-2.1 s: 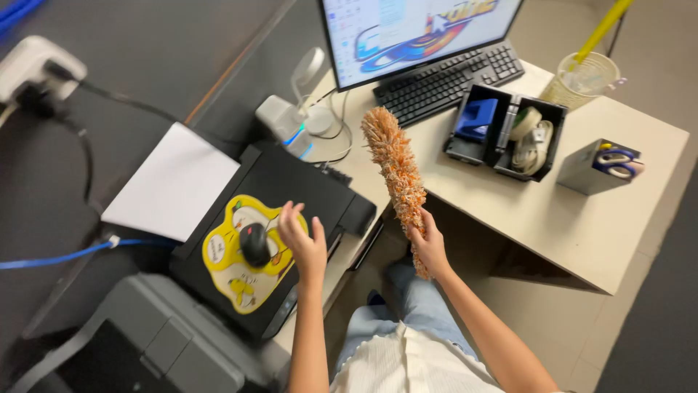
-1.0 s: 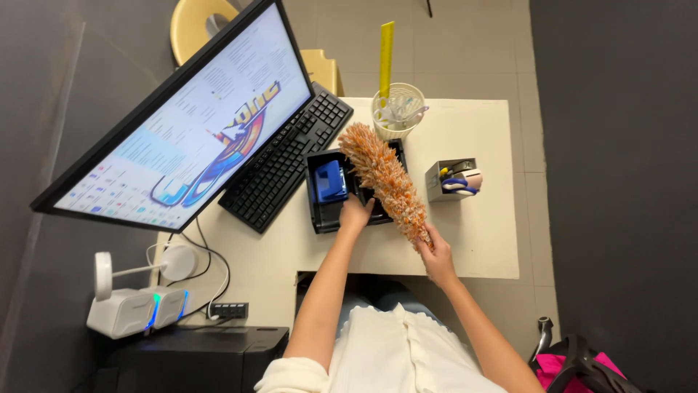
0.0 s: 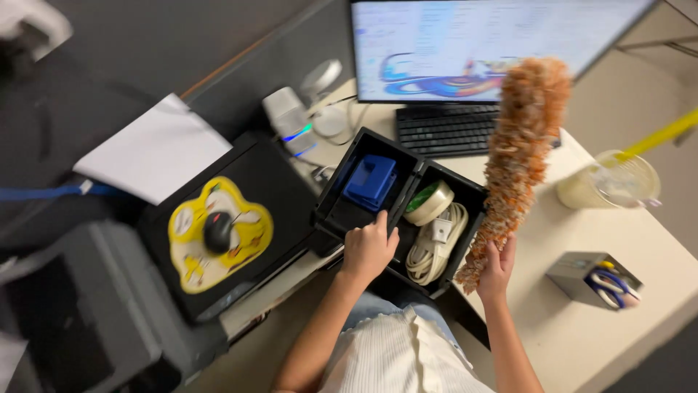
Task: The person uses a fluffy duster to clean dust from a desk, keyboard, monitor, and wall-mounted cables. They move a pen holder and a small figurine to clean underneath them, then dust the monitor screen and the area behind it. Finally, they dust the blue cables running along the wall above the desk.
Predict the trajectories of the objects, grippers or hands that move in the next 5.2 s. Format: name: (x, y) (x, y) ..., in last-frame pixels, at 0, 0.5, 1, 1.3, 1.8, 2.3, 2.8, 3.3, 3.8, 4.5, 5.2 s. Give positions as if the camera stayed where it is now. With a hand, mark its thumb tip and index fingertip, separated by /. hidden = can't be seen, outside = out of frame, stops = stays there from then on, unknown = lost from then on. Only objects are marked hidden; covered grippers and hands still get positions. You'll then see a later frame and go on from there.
orange fluffy duster: (515, 175) (343, 180) (232, 202) (259, 181) (383, 158) (359, 164) (376, 177) (436, 210) (457, 182) (460, 163) (425, 182)
black organizer caddy with supplies: (401, 212) (204, 303) (88, 354) (120, 311) (240, 206) (260, 189) (244, 195) (265, 208) stops
left hand: (396, 229)/(385, 215) (214, 311)/(195, 294) (92, 366)/(71, 349) (115, 327)/(94, 308) (227, 225)/(216, 203) (246, 200)/(241, 180) (230, 203)/(221, 178) (408, 207)/(413, 206) (382, 183)/(380, 181) (368, 142)/(375, 147) (375, 170)/(369, 167)
right hand: (490, 244)/(500, 229) (341, 262)/(339, 239) (260, 290)/(257, 268) (273, 271)/(272, 244) (349, 235)/(359, 212) (339, 217)/(342, 204) (361, 234)/(376, 213) (442, 252)/(439, 253) (462, 232)/(464, 227) (464, 203)/(461, 202) (459, 222)/(460, 215)

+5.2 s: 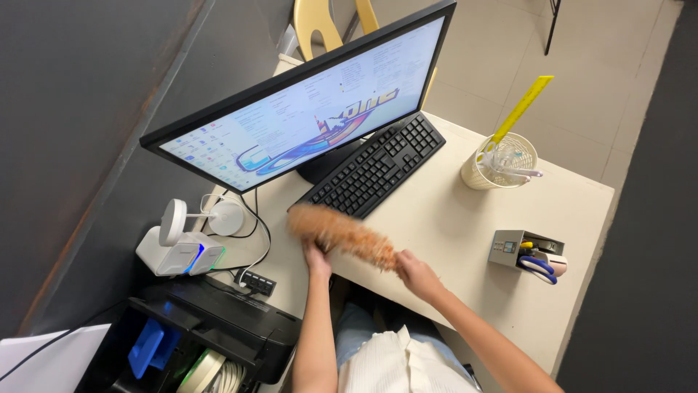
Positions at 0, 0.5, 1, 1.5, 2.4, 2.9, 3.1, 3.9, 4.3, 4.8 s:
orange fluffy duster: (351, 238) (390, 207) (386, 230) (442, 246) (371, 252) (289, 199) (292, 195) (434, 241) (443, 242) (452, 223)
black keyboard: (368, 175) (367, 206) (369, 202) (363, 200) (358, 210) (360, 214) (358, 211) (360, 206) stops
left hand: (309, 232)/(306, 226) (298, 254)/(300, 246) (297, 248)/(296, 243) (287, 238)/(288, 229) (274, 248)/(283, 240) (278, 261)/(288, 252) (276, 262)/(283, 252) (277, 257)/(281, 248) (278, 251)/(284, 241) (276, 253)/(284, 243)
right hand: (397, 267)/(396, 260) (428, 251)/(428, 240) (431, 269)/(431, 254) (450, 285)/(445, 273) (383, 272)/(380, 263) (341, 245)/(341, 239) (340, 246)/(339, 240) (437, 276)/(440, 267) (445, 279)/(448, 270) (414, 202)/(405, 199)

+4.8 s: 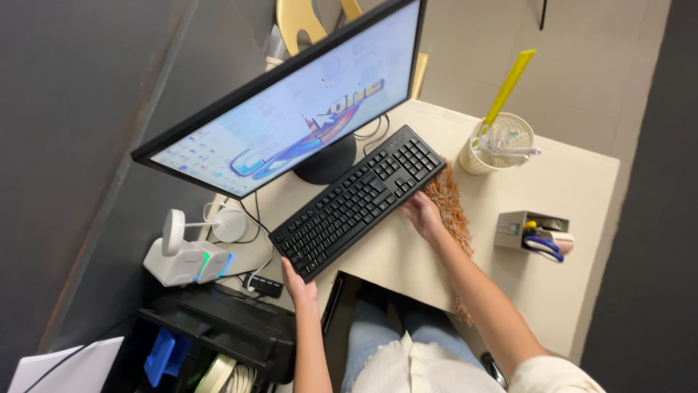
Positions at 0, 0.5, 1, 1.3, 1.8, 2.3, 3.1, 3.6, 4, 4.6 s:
orange fluffy duster: (455, 224) (455, 224) (455, 224) (455, 224) (455, 224) (455, 224) (406, 248) (408, 258) (531, 266) (497, 254)
black keyboard: (358, 204) (364, 204) (365, 200) (364, 203) (356, 203) (357, 188) (323, 174) stops
gray box pen holder with scissors: (533, 235) (533, 235) (533, 235) (533, 235) (533, 235) (533, 235) (533, 235) (485, 214) (438, 208) (400, 219)
left hand: (282, 259)/(288, 247) (286, 265)/(293, 256) (284, 258)/(291, 248) (282, 253)/(287, 245) (280, 246)/(285, 240) (283, 221)/(280, 222) (350, 185)/(348, 172) (481, 236)/(483, 183) (441, 227)/(420, 194) (408, 236)/(381, 205)
right hand: (416, 194)/(407, 192) (423, 151)/(414, 150) (436, 143)/(417, 141) (453, 153)/(425, 147) (447, 150)/(429, 152) (435, 228)/(436, 209) (438, 292)/(434, 279) (431, 301)/(431, 281) (503, 296)/(506, 296) (510, 313)/(512, 306)

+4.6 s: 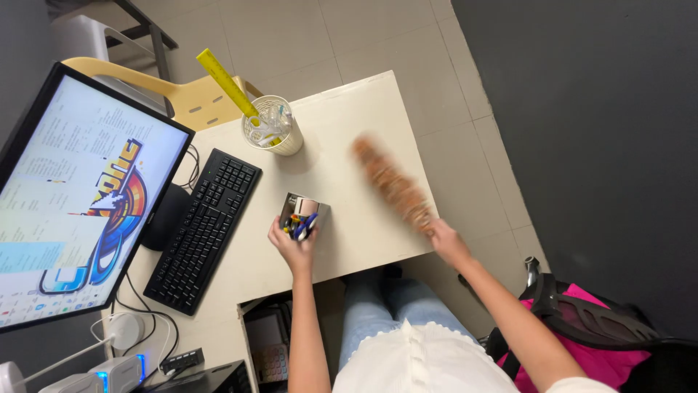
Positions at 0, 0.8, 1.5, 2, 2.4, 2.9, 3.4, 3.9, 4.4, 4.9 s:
orange fluffy duster: (398, 191) (371, 157) (389, 111) (406, 119) (383, 109) (358, 56) (304, 69) (238, 80) (209, 86) (183, 103)
gray box pen holder with scissors: (302, 217) (331, 193) stops
white mesh cup with yellow ruler: (273, 126) (292, 108) (335, 116) (350, 115) stops
left hand: (315, 226)/(276, 217) (295, 135)/(287, 125) (341, 146)/(324, 143) (349, 139)/(342, 156) (380, 124)/(379, 123) (356, 89)/(353, 93) (331, 101)/(327, 106) (270, 117)/(267, 119) (228, 130)/(220, 151) (202, 118)/(202, 124)
right hand: (435, 227)/(433, 221) (409, 168)/(400, 156) (430, 120)/(422, 112) (452, 104)/(435, 98) (427, 90)/(412, 84) (398, 40)/(377, 32) (334, 36)/(317, 40) (262, 55)/(246, 59) (229, 47)/(214, 54) (184, 53)/(172, 67)

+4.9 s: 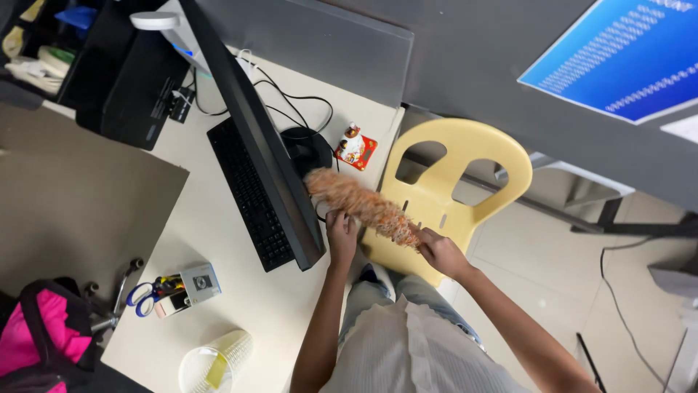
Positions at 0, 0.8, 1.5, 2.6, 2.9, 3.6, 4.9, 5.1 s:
orange fluffy duster: (371, 211) (428, 179) (410, 177) (445, 276) (407, 283) (409, 279) (339, 261) (344, 204)
lucky cat figurine on red base: (354, 146) (350, 144) (370, 169) (381, 285) (381, 296) (354, 338) (256, 312) (258, 319)
left hand: (351, 218)/(347, 214) (357, 146)/(337, 132) (388, 175)/(356, 163) (390, 291)/(382, 262) (398, 292)/(395, 269) (348, 371)/(361, 348) (268, 307)/(231, 306) (286, 286)/(257, 274)
right hand: (420, 248)/(408, 225) (466, 224)/(462, 203) (428, 237)/(424, 229) (465, 341)/(467, 318) (471, 342)/(468, 325) (477, 334)/(467, 315) (415, 310)/(404, 290) (425, 277)/(416, 253)

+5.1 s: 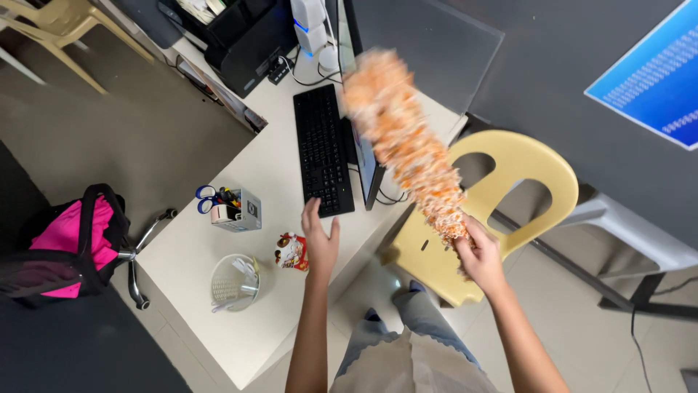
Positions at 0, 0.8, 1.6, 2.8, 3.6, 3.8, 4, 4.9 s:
orange fluffy duster: (412, 155) (320, 130) (335, 91) (361, 198) (403, 147) (389, 143) (384, 76) (376, 49)
left hand: (336, 218)/(318, 199) (332, 159)/(314, 140) (339, 84)/(335, 76) (366, 205)/(364, 194) (421, 212)/(403, 177) (386, 172)/(386, 157) (386, 111)/(371, 85) (375, 88)/(363, 52)
right hand: (462, 235)/(460, 212) (357, 226)/(352, 172) (351, 142)/(354, 107) (361, 162)/(371, 128) (432, 230)/(435, 191) (437, 203)/(436, 175) (422, 134)/(419, 102) (382, 94)/(375, 73)

